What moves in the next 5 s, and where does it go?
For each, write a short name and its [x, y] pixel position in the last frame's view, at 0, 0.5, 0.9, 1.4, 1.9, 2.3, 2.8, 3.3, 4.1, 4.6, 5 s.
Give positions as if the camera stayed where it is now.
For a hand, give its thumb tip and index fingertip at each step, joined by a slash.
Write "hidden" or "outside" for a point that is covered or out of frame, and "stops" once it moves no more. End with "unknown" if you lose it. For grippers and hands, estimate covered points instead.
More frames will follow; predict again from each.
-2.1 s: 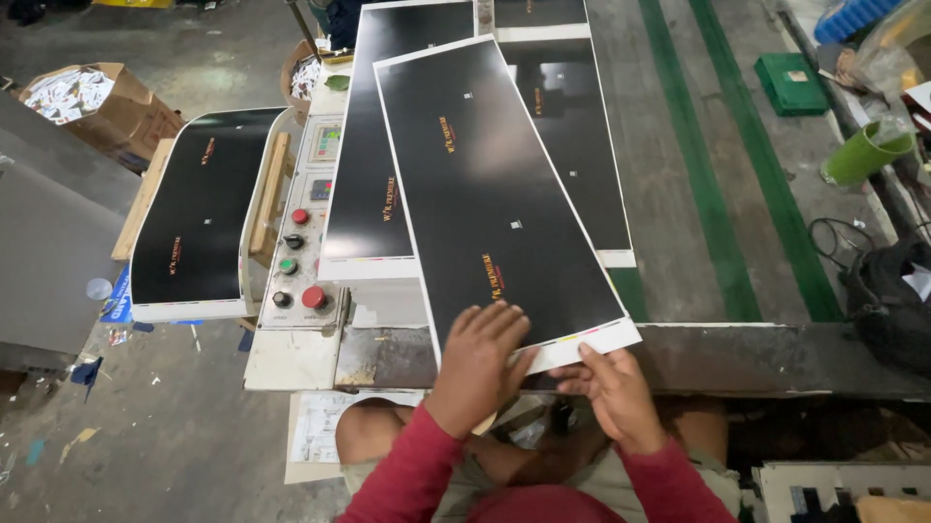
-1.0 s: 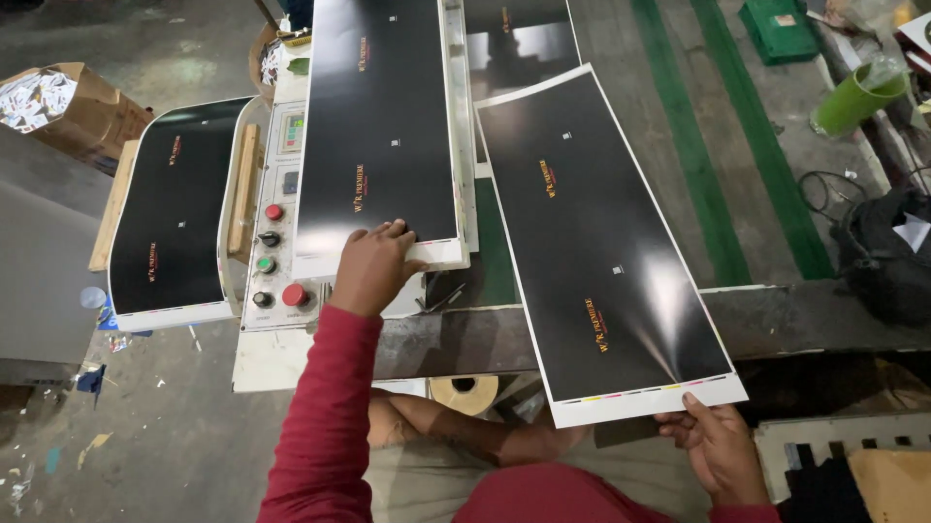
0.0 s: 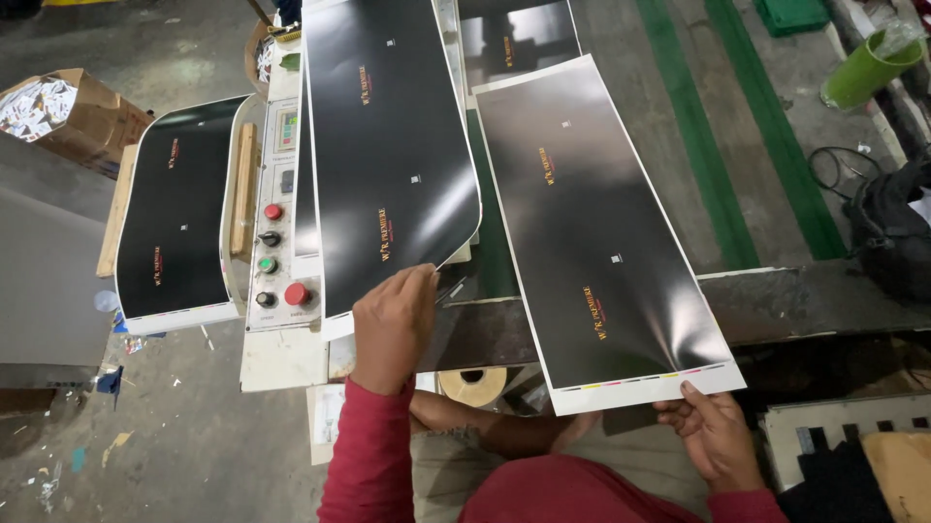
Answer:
black glossy printed sheet: [596, 230] [589, 230] [557, 218] [538, 177] [500, 33] stops
black glossy printed sheet: [390, 153] [388, 148] [380, 152] [370, 156] [387, 166] [446, 200] [492, 201] [583, 192] [612, 225] [603, 220] [588, 229]
black glossy printed sheet: hidden hidden hidden hidden hidden [321, 149] [321, 149] [321, 149] [352, 114] [383, 149] [384, 153]
left hand: [433, 275]/[429, 271] [428, 275]/[424, 271] [429, 275]/[425, 272] [430, 279]/[427, 275] [463, 294]/[460, 293] [575, 359]/[557, 348] [490, 296]/[480, 279] [446, 268]/[395, 221] [390, 209]/[386, 208] [439, 277]/[434, 273] [436, 276]/[432, 272]
right hand: [690, 384]/[677, 382] [677, 379]/[666, 375] [633, 364]/[624, 361] [611, 306]/[603, 307] [604, 320]/[595, 303] [539, 379]/[533, 364] [606, 337]/[600, 334] [680, 347]/[673, 346] [690, 370]/[684, 369] [680, 368]/[675, 369] [672, 366]/[658, 367]

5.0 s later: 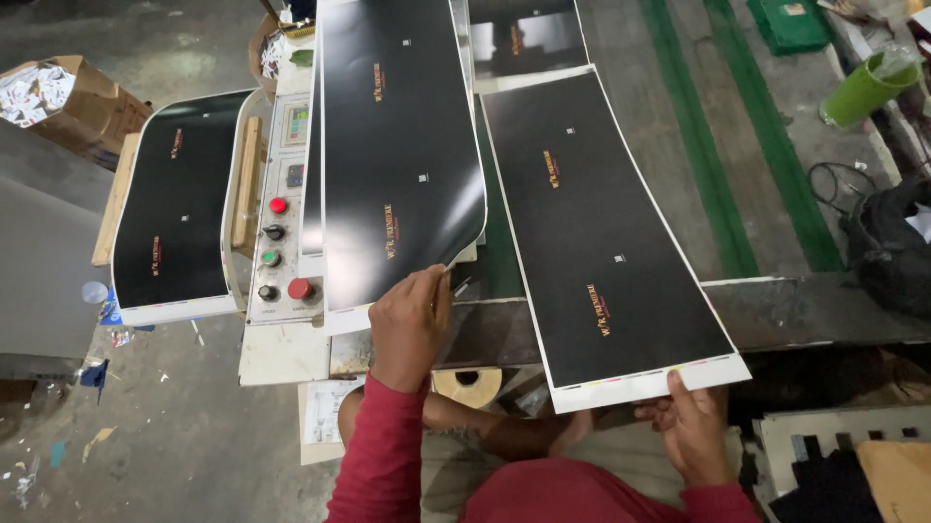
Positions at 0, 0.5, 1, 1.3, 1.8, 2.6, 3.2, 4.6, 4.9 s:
black glossy printed sheet: [599, 232] [578, 229] [552, 186] [543, 163] [518, 14] stops
black glossy printed sheet: [400, 150] [402, 154] [393, 154] [389, 156] [396, 156] [506, 178] [576, 221] [590, 236] [576, 234]
black glossy printed sheet: hidden hidden hidden hidden hidden [363, 120] [363, 120] [399, 142] [397, 146]
left hand: [445, 275]/[441, 270] [448, 277]/[445, 272] [448, 279]/[444, 275] [450, 280]/[445, 278] [477, 294]/[473, 286] [481, 286]/[471, 256] [456, 272]/[417, 225] [457, 275]/[453, 269] [457, 277]/[454, 275]
right hand: [671, 374]/[658, 373] [634, 372]/[621, 375] [602, 315]/[592, 318] [592, 282]/[582, 287] [580, 307]/[568, 293] [630, 322]/[618, 319] [702, 368]/[692, 360] [695, 384]/[687, 375] [670, 382]/[662, 374]

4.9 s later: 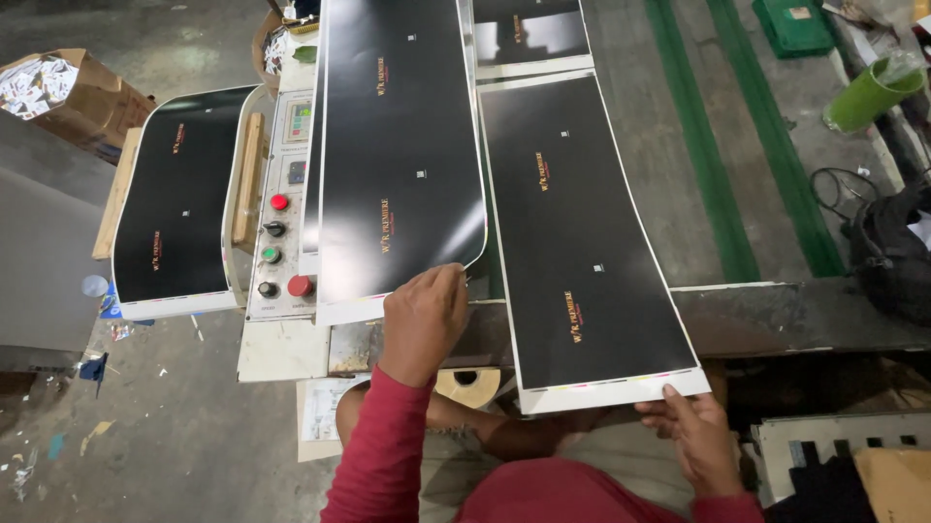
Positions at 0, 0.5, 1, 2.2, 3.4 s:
black glossy printed sheet: [579, 235] [558, 200] [547, 166] [573, 63] [573, 63]
black glossy printed sheet: [402, 145] [382, 148] [366, 157] [526, 183] [603, 229]
black glossy printed sheet: hidden hidden hidden [360, 114] [377, 78]
left hand: [459, 276]/[456, 275] [459, 275]/[454, 276] [457, 278]/[453, 276] [501, 288]/[495, 272] [379, 176]/[377, 176]
right hand: [670, 386]/[662, 377] [632, 344]/[623, 340] [628, 296]/[619, 296] [635, 336]/[623, 330] [692, 380]/[682, 375]

